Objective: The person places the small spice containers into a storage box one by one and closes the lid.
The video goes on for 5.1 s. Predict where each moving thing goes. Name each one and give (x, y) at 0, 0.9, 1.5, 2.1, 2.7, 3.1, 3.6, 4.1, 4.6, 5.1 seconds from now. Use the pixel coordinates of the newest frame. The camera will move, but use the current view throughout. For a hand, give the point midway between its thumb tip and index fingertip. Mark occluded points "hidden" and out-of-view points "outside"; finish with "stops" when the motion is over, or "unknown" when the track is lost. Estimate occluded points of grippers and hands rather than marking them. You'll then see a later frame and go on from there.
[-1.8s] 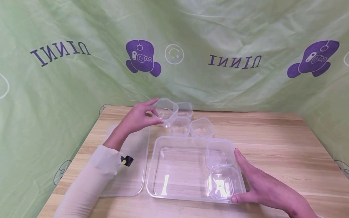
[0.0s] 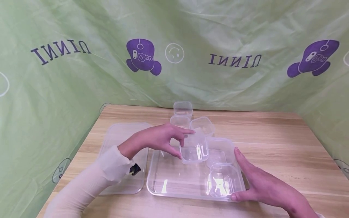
small clear plastic container: (194, 146) (192, 152) (195, 154) stops
left hand: (179, 155) (178, 158) (183, 153) (184, 150) (183, 144) (179, 130) (172, 123) (173, 129) (172, 132) (169, 132)

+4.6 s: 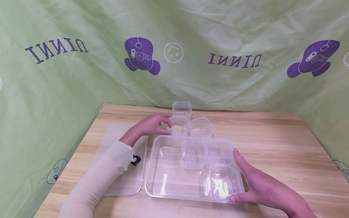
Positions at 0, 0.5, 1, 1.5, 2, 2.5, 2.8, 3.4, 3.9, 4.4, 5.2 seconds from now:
small clear plastic container: (178, 127) (179, 127) (177, 126) (176, 124) (176, 122) (178, 126) (184, 134) (195, 153) (198, 166) (198, 176) (197, 180)
left hand: (170, 132) (168, 133) (167, 132) (165, 129) (164, 127) (165, 134) (169, 143) (177, 164) (181, 179) (183, 190) (185, 194)

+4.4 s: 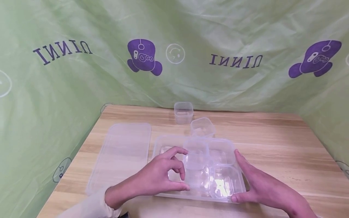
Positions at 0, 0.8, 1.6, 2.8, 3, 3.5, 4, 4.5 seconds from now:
small clear plastic container: (197, 171) (197, 175) (197, 177) stops
left hand: (184, 188) (186, 192) (187, 192) (188, 189) (188, 189) (190, 187) (189, 186) (191, 182)

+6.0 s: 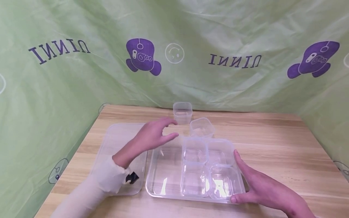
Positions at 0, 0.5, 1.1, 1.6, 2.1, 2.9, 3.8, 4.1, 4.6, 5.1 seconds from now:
small clear plastic container: (183, 113) (183, 113) (183, 113) (183, 113) (180, 114) (177, 115) (172, 112) (172, 112) (171, 117) (171, 125)
left hand: (177, 129) (173, 112) (176, 111) (176, 114) (173, 118) (171, 119) (165, 116) (162, 117) (160, 123) (158, 131)

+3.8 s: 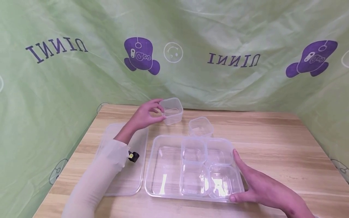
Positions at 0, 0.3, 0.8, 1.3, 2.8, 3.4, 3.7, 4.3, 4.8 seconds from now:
small clear plastic container: (171, 111) (170, 111) (170, 116) (170, 124) (170, 141) (169, 143) (169, 144) (169, 147) (169, 148)
left hand: (163, 116) (161, 116) (159, 122) (157, 131) (157, 148) (156, 150) (156, 150) (156, 154) (156, 157)

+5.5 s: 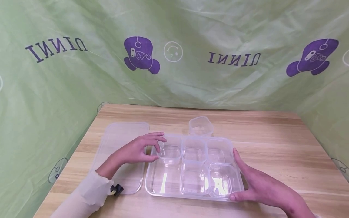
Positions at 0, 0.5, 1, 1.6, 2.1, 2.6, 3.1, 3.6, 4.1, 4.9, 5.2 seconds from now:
left hand: (157, 157) (158, 158) (157, 158) (165, 145) (177, 131) (189, 125) (190, 127) (190, 126) (187, 126) (185, 130) (184, 131)

